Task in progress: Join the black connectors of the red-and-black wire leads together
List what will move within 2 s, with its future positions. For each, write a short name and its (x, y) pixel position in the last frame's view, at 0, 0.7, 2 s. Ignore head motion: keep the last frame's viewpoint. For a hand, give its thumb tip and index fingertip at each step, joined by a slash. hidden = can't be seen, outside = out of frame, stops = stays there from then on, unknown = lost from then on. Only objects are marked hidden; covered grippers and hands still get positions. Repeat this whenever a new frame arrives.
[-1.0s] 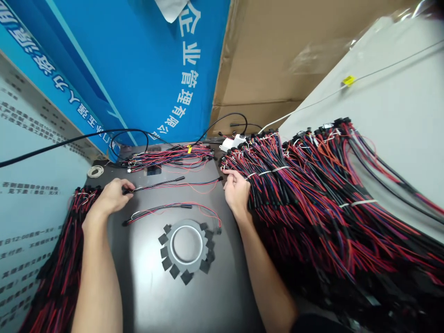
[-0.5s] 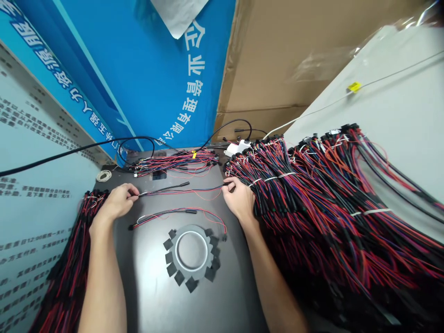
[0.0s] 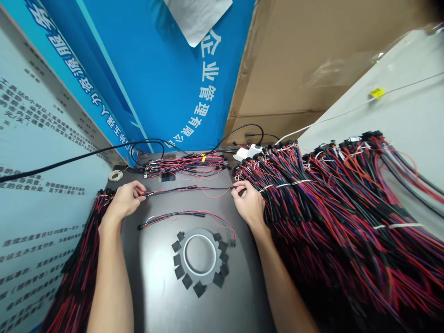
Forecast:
left hand: (145, 198)/(146, 193) (145, 197)/(148, 195) (149, 188)/(147, 183)

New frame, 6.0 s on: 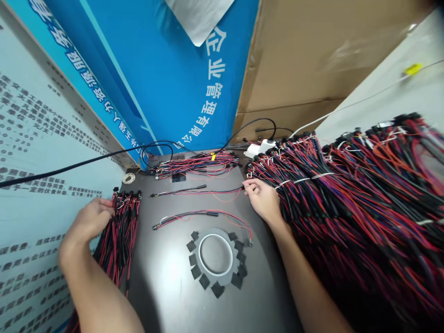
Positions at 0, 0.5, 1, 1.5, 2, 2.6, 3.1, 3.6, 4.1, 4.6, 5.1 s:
red-and-black wire lead: (198, 190) (196, 189) (198, 188) (198, 188) (198, 188) (198, 188) (198, 188) (198, 188) (199, 187) (193, 180) (190, 177)
red-and-black wire lead: hidden hidden (155, 188) (156, 184) (188, 192) (197, 196) (197, 201) (201, 199) stops
right hand: (246, 185)/(244, 185) (248, 183)/(245, 184) (211, 217)/(194, 204) (185, 256)/(181, 247) (233, 199)/(231, 199) (244, 197)/(239, 197) (244, 200)/(238, 198) (242, 202)/(236, 199) (243, 203)/(236, 198) (239, 204)/(234, 203) (240, 201)/(235, 198)

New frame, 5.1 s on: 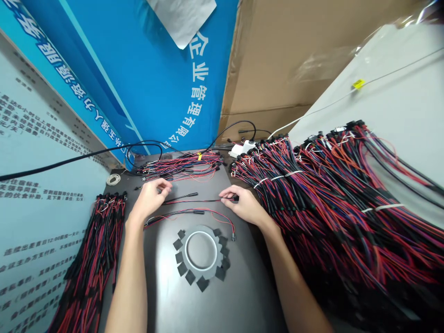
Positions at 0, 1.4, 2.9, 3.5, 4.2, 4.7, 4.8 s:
red-and-black wire lead: (189, 212) (187, 196) (180, 203) (181, 203) (183, 204) stops
red-and-black wire lead: (186, 199) (187, 188) stops
left hand: (169, 191)/(171, 191) (164, 209)/(164, 206) (147, 216)/(145, 211) (146, 215)/(145, 211) (166, 211)/(163, 213) (174, 214)/(172, 209) (178, 215)/(178, 209)
right hand: (224, 200)/(220, 197) (226, 202)/(223, 187) (228, 187)/(229, 187) stops

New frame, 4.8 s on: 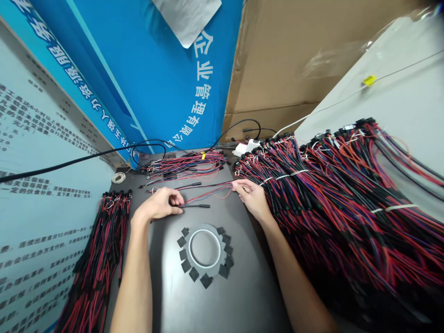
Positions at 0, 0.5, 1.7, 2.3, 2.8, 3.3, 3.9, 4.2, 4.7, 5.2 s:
left hand: (182, 212)/(182, 207) (182, 202)/(177, 202) (177, 196)/(171, 198) (188, 227)/(182, 219) (186, 225)/(185, 217) (180, 221)/(183, 218) (179, 220)/(182, 218) (181, 224)/(182, 217) (198, 201)/(194, 195) (201, 204)/(199, 207)
right hand: (233, 183)/(232, 186) (233, 184)/(232, 186) (237, 182)/(237, 180) (233, 182)/(234, 178) (234, 183)/(237, 177) (234, 182)/(237, 177) (236, 182)/(235, 178) stops

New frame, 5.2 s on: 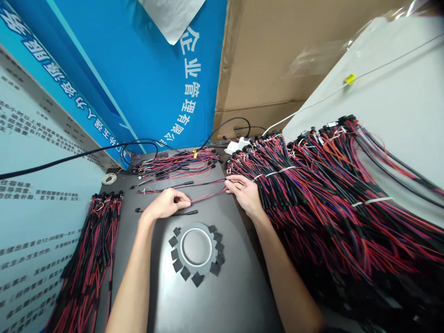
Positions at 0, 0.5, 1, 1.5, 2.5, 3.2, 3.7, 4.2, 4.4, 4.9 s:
red-and-black wire lead: (185, 203) (183, 201) (182, 203) (182, 203) (187, 202) (188, 201) (187, 203) (189, 206) (188, 206) (175, 210)
left hand: (193, 204)/(190, 207) (182, 200)/(181, 205) (179, 203)/(178, 208) (178, 204)/(178, 209) (197, 195)/(197, 198) (199, 190)/(197, 196) (200, 191)/(197, 197) (202, 193)/(199, 201) (201, 193)/(198, 200) (223, 188)/(222, 191)

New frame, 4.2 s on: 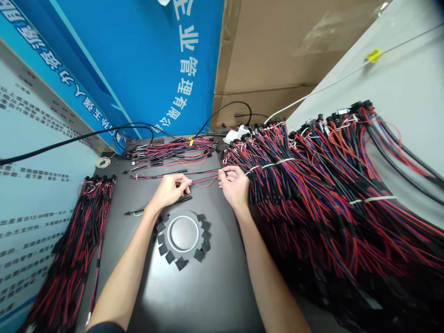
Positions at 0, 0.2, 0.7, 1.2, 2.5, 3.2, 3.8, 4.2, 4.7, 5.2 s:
red-and-black wire lead: (179, 193) (179, 193) (164, 197) (173, 191) (175, 186) (172, 188) (176, 189) (163, 198) (155, 201) (157, 200)
red-and-black wire lead: (177, 174) (177, 174) (175, 174) (168, 173) (177, 171) (176, 173) (175, 173) (171, 173) stops
left hand: (193, 181)/(190, 189) (192, 182)/(190, 188) (215, 177)/(214, 180) (207, 175)/(205, 182) (179, 178)/(175, 179) (156, 191)/(155, 192) (172, 194)/(175, 185) (215, 179)/(214, 176) (207, 176)/(205, 178) (207, 177)/(206, 179)
right hand: (218, 168)/(223, 172) (218, 168)/(222, 171) (213, 169)/(218, 170) (213, 167)/(217, 169) (216, 166)/(221, 169) (215, 168)/(220, 170) (213, 168)/(217, 169) (211, 169)/(217, 170) (208, 176)/(209, 171) (209, 176)/(209, 168)

